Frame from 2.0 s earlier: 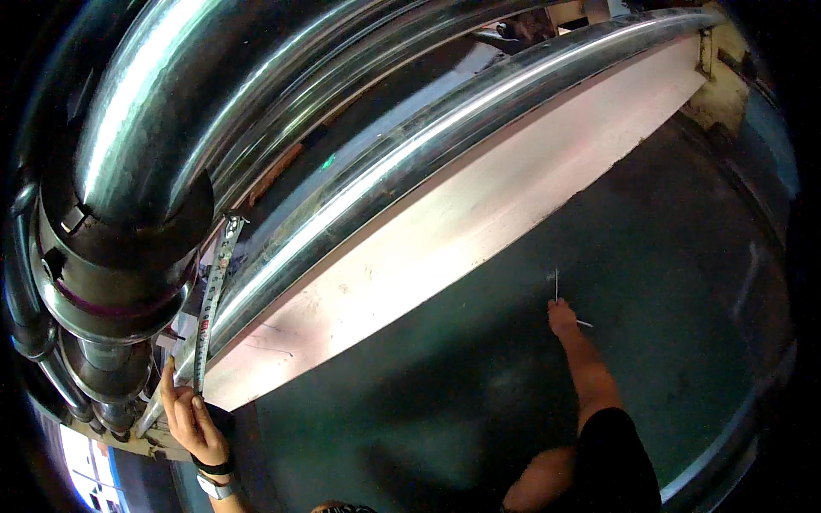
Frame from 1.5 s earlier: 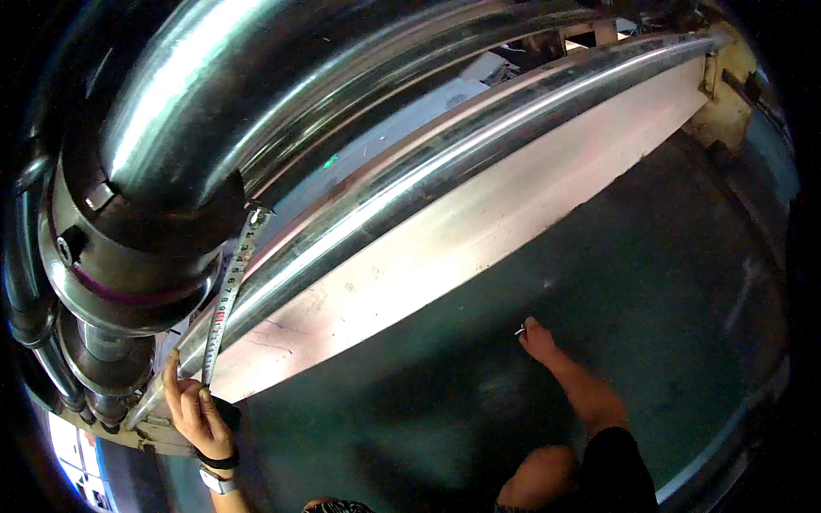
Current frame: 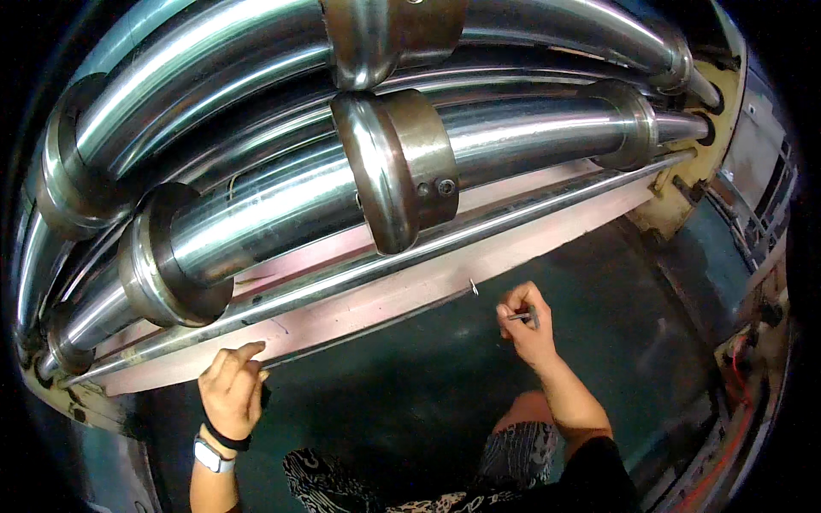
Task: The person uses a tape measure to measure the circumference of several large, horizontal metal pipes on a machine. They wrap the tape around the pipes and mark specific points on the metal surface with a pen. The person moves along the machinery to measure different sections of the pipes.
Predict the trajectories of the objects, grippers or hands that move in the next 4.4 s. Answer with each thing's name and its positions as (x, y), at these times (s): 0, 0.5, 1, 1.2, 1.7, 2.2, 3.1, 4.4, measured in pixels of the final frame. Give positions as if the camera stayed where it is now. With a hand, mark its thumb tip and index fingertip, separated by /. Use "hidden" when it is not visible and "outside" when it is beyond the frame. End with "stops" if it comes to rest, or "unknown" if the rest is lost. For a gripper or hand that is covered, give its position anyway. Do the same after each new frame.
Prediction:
tape measure: (327, 344) (245, 304) (235, 292) (233, 289) (242, 279) (249, 274) (242, 268) (241, 276)
metal hex keys: (520, 317) (467, 273) (461, 256) (462, 255) (482, 253) (393, 307) (387, 296) (436, 274)
left hand: (263, 373)/(255, 372) (168, 342)/(161, 343) (164, 326)/(156, 331) (161, 321)/(153, 326) (165, 310)/(157, 317) (158, 319)/(148, 328) stops
right hand: (496, 310)/(510, 306) (423, 237)/(435, 216) (426, 213)/(435, 221) (430, 205)/(441, 220) (453, 202)/(463, 215) (420, 228)/(400, 236) (407, 224)/(396, 232) (408, 218)/(424, 218)

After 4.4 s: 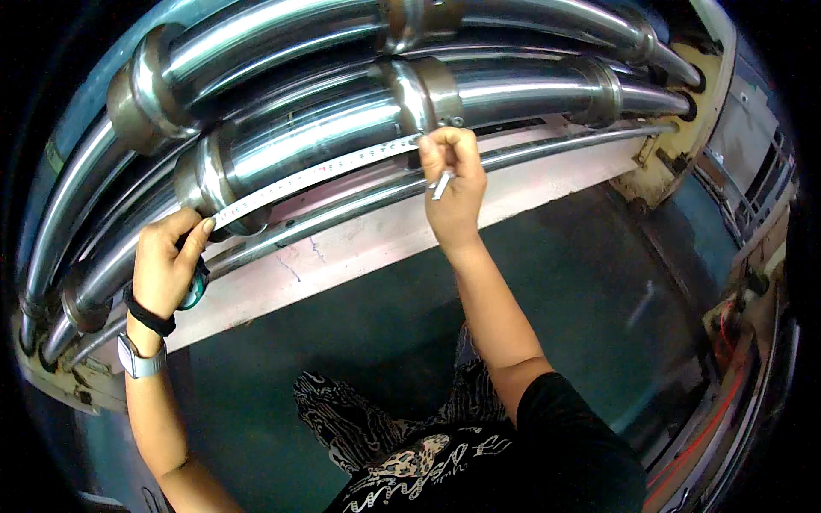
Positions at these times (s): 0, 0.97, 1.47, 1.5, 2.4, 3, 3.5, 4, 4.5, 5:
metal hex keys: (441, 185) (474, 176) (428, 224) (422, 228) (407, 213) (405, 216) (462, 203) (466, 181) (471, 178) (482, 186)
left hand: (208, 226)/(197, 237) (217, 216)/(203, 231) (213, 223)/(205, 236) (212, 223)/(203, 236) (211, 220)/(194, 238) (211, 219)/(196, 236) (211, 222)/(199, 236) (217, 216)/(203, 232) (217, 215)/(203, 230) (223, 209)/(209, 224)
right hand: (421, 144)/(432, 145) (449, 132)/(454, 134) (436, 167)/(441, 165) (432, 164)/(434, 165) (418, 157)/(414, 164) (420, 153)/(412, 163) (429, 159)/(451, 149) (442, 133)/(450, 135) (448, 129)/(453, 136) (457, 139)/(463, 144)

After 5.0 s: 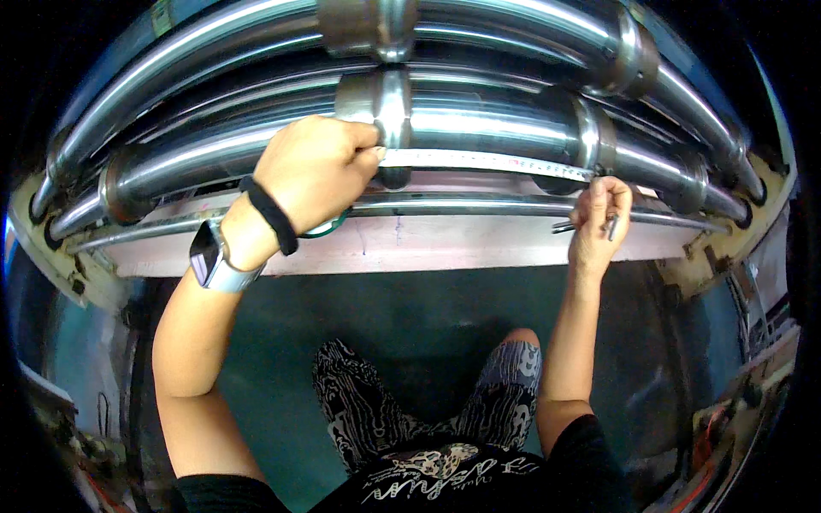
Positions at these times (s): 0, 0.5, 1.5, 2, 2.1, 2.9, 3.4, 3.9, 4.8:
metal hex keys: (600, 227) (525, 225) (517, 217) (521, 220) (522, 219) (582, 220) (594, 217) stops
left hand: (375, 150)/(349, 158) (357, 154)/(330, 163) (358, 151)/(327, 164) (355, 153)/(328, 166) (355, 152)/(329, 166) (352, 153)/(323, 166) (371, 155)/(345, 164) stops
right hand: (595, 181)/(595, 186) (565, 182)/(538, 184) (560, 181)/(535, 177) (565, 185)/(539, 189) (566, 185)/(540, 189) (578, 177)/(587, 178) (591, 172)/(587, 174) stops

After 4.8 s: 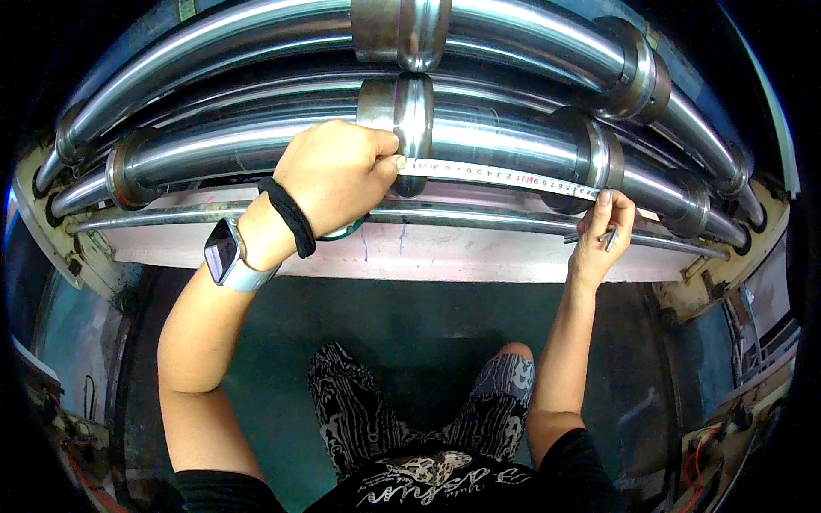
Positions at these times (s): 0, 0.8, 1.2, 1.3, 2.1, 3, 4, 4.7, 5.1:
metal hex keys: (604, 239) (542, 245) (529, 246) (533, 246) (533, 245) (608, 240) (613, 234) (540, 245) (541, 246)
right hand: (606, 194)/(601, 196) (590, 207)/(553, 200) (575, 207)/(549, 202) (580, 208)/(551, 203) (579, 210)/(552, 206) (601, 193)/(600, 196) (611, 190)/(605, 194) (590, 210)/(551, 199) (590, 209)/(551, 201)

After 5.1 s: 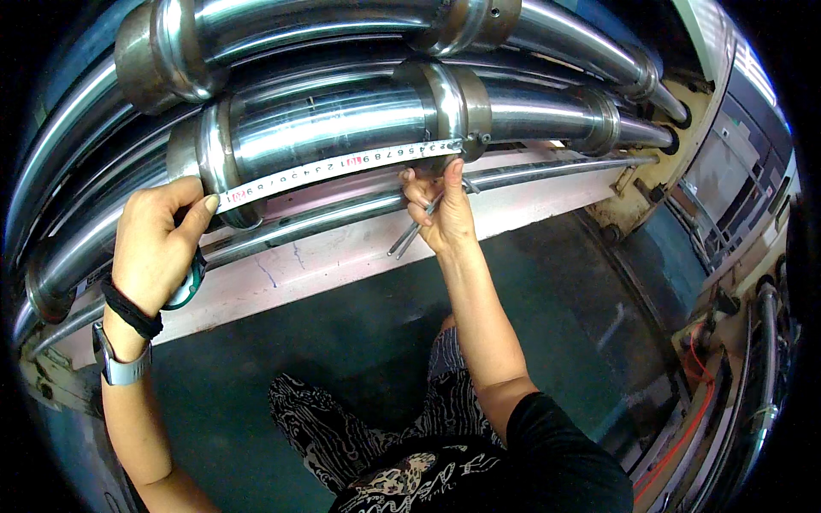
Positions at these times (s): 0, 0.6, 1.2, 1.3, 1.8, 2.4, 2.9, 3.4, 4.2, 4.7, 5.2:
metal hex keys: (422, 219) (422, 219) (477, 190) (486, 193) (502, 184) (496, 191) (432, 219) (423, 219) (421, 221) (420, 222) (495, 214)
right hand: (465, 161)/(420, 167) (466, 159)/(420, 164) (460, 144)/(468, 146) (465, 141)/(470, 147) (475, 135)/(476, 147) (473, 144)/(477, 150) (463, 160)/(424, 172) (465, 159)/(418, 170) (466, 158)/(419, 173) (464, 157)/(419, 171) (464, 165)/(469, 168)

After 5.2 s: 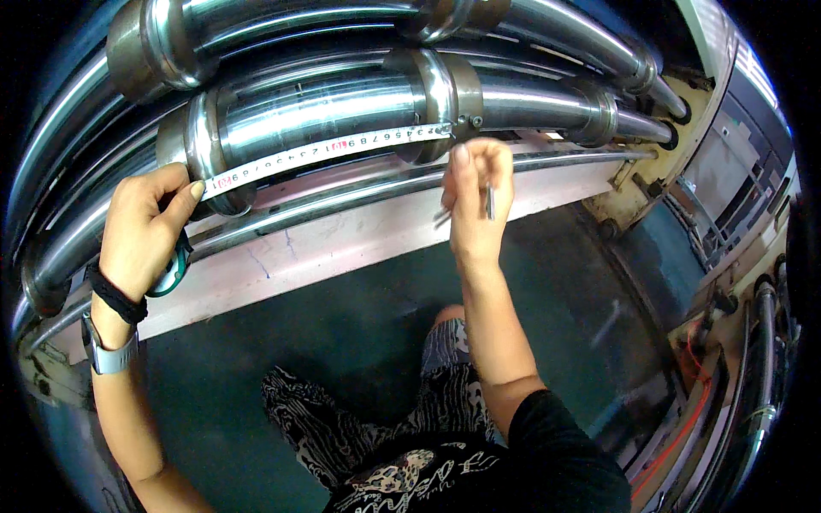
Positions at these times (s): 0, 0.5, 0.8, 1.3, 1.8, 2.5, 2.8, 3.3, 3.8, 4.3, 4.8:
metal hex keys: (488, 203) (488, 175) (488, 172) (489, 171) (490, 172) (493, 162) (492, 164) (478, 196) (413, 208) (410, 207) (406, 207)
left hand: (196, 187)/(177, 208) (205, 180)/(187, 198) (206, 179)/(187, 198) (207, 178)/(190, 195) (203, 180)/(188, 197) (204, 172)/(182, 192) (202, 175)/(180, 195) (195, 181)/(178, 204) (195, 182)/(172, 206) unknown
right hand: (455, 152)/(460, 156) (464, 124)/(464, 130) (466, 122)/(466, 127) (467, 122)/(467, 127) (467, 120)/(466, 128) (466, 113)/(465, 121) (466, 115)/(465, 123) (461, 149)/(463, 152) (454, 146)/(415, 158) (452, 147)/(412, 153) (437, 146)/(419, 163)

